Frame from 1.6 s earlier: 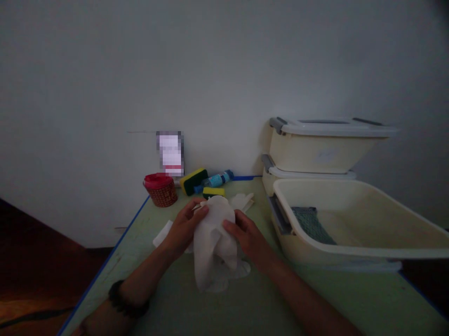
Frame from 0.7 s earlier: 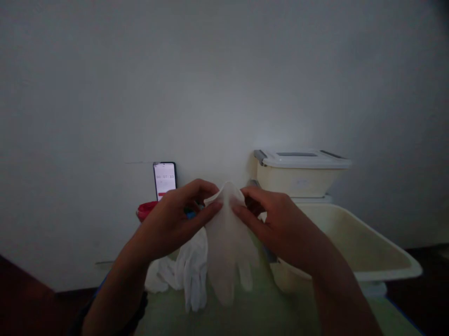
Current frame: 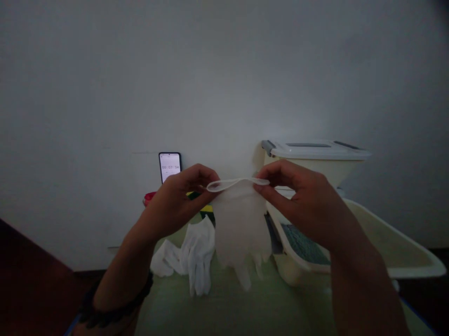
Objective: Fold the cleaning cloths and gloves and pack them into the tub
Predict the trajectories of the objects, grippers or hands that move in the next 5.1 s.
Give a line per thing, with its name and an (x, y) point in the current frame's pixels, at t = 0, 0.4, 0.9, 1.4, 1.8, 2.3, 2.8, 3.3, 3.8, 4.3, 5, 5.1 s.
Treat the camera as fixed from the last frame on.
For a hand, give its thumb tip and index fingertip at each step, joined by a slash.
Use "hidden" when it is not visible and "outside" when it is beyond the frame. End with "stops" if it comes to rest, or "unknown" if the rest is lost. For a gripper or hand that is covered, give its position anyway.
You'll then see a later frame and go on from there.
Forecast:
translucent latex glove: (241, 227) (233, 224) (244, 226) (235, 261) (242, 258) (232, 231) (234, 223) (239, 225) (228, 223) (229, 223) (232, 229) (232, 232)
left hand: (222, 192)/(218, 189) (224, 195)/(221, 193) (224, 203)/(224, 200) (202, 216)/(185, 217) (214, 199)/(207, 204) (222, 196)/(209, 202) (221, 191)/(208, 185) (232, 190)/(223, 174) (222, 188)/(216, 169) (215, 189)/(211, 174) (228, 200)/(227, 193) (228, 202)/(228, 196)
right hand: (259, 187)/(258, 185) (252, 201)/(260, 199) (261, 195)/(262, 195) (281, 204)/(285, 208) (256, 196)/(259, 202) (251, 192)/(258, 207) (249, 191)/(259, 193) (241, 190)/(249, 179) (239, 192)/(245, 176) (245, 191)/(243, 178) (236, 200)/(233, 192) (234, 203)/(232, 196)

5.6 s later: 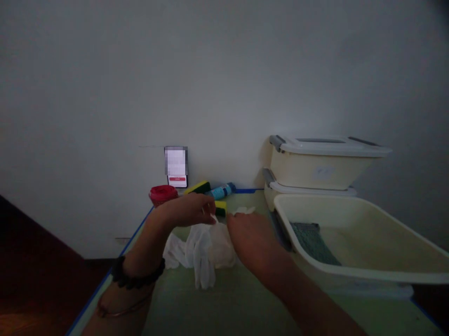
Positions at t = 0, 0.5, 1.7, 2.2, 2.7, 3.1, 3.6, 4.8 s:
translucent latex glove: (222, 245) (233, 260) stops
white cotton glove: (201, 252) (204, 247) (220, 217) (232, 238) (229, 256) (265, 258) (262, 275) (250, 221)
right hand: (236, 225)/(229, 229) (217, 247)/(219, 248) (235, 205)/(237, 186) (240, 216)/(246, 219) (264, 225)/(268, 230) (279, 182)/(289, 209) (269, 241)/(281, 249) (265, 199)/(268, 211)

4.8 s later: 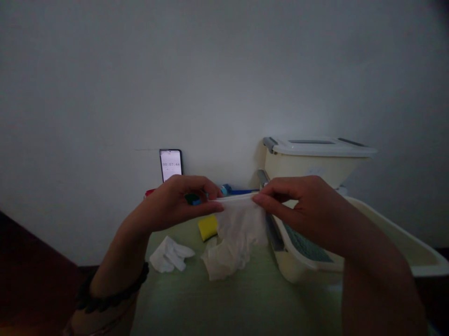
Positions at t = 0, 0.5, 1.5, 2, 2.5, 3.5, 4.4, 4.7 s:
white cotton glove: (241, 222) (234, 221) (226, 217) (230, 225) (245, 199) (250, 215) (238, 232) (236, 214)
left hand: (221, 210)/(215, 209) (217, 197)/(217, 189) (235, 203)/(234, 201) (237, 207)/(238, 206) (230, 219)/(225, 215) (231, 208)/(233, 199) (231, 199)/(229, 197) (229, 194)/(221, 191)
right hand: (255, 200)/(260, 213) (256, 203)/(243, 182) (240, 204)/(243, 187) (242, 209)/(246, 215) (260, 182)/(261, 189) (256, 188)/(257, 201) (241, 204)/(244, 207) (245, 193)/(250, 195)

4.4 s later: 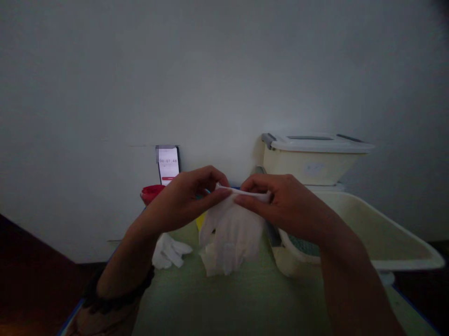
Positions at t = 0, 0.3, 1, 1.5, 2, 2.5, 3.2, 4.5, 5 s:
white cotton glove: (235, 228) (233, 210) (229, 209) (226, 213) (227, 212) (230, 203) (225, 206) (235, 193) (237, 183)
left hand: (228, 195)/(226, 193) (226, 190)/(218, 187) (226, 194)/(227, 188) (226, 190)/(222, 185) (230, 186)/(224, 170) (232, 191)/(236, 186) (239, 206)/(242, 180) (230, 226)/(236, 199) (225, 207)/(232, 192)
right hand: (238, 199)/(242, 203) (242, 189)/(247, 191) (235, 189)/(227, 194) (233, 195)/(225, 200) (238, 188)/(226, 186) (244, 177)/(234, 172) (243, 176)/(238, 171) (264, 161)/(261, 152) (262, 161)/(260, 154)

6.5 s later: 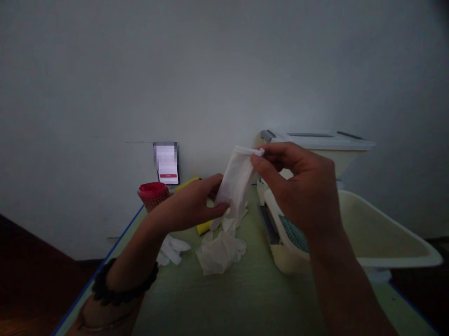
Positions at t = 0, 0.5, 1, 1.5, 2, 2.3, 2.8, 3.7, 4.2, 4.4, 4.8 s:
white cotton glove: (236, 186) (234, 182) (234, 192) (233, 193) (229, 191) (228, 188) (227, 184) (237, 195) (228, 201) (227, 205) (222, 187)
left hand: (229, 207)/(233, 191) (224, 203)/(231, 192) (222, 212)/(232, 211) (217, 208)/(228, 209) (242, 209)/(241, 176) (240, 215)/(237, 208) (236, 215)/(238, 220) (239, 217)/(241, 225) (234, 201)/(233, 214) (236, 210)/(236, 219) (226, 183)/(235, 177)
right hand: (258, 159)/(255, 153) (257, 160)/(255, 154) (256, 162)/(253, 155) (255, 163)/(253, 157) (245, 167)/(243, 161) (247, 165)/(243, 159) (229, 177)/(229, 177) (240, 172)/(233, 169) (238, 183)/(230, 174) (236, 184)/(227, 176) (239, 186)/(223, 176)

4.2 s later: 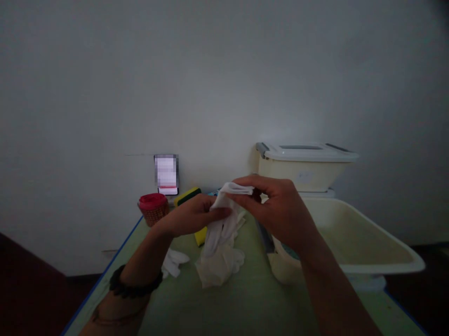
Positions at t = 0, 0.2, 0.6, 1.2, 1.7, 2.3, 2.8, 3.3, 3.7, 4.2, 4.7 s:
white cotton glove: (224, 213) (224, 217) (219, 200) (210, 199) (213, 205) (228, 205) (245, 197) (247, 198) (247, 197) (243, 201) (246, 198)
left hand: (230, 213)/(230, 225) (232, 221)/(233, 229) (222, 195)/(231, 190) (219, 196)/(227, 186) (227, 211)/(226, 219) (233, 242)/(238, 236) (227, 246)/(237, 232) (224, 246)/(222, 235) (224, 241)/(221, 226) (216, 233)/(223, 220) (222, 246)/(228, 237)
right hand: (232, 197)/(226, 189) (231, 198)/(223, 190) (234, 200)/(219, 191) (229, 202)/(217, 194) (227, 194)/(228, 176) (238, 178)/(238, 187) (262, 166)/(259, 177) (265, 163)/(263, 173) (266, 164)/(265, 176) (263, 165)/(261, 175) (261, 167)/(259, 177)

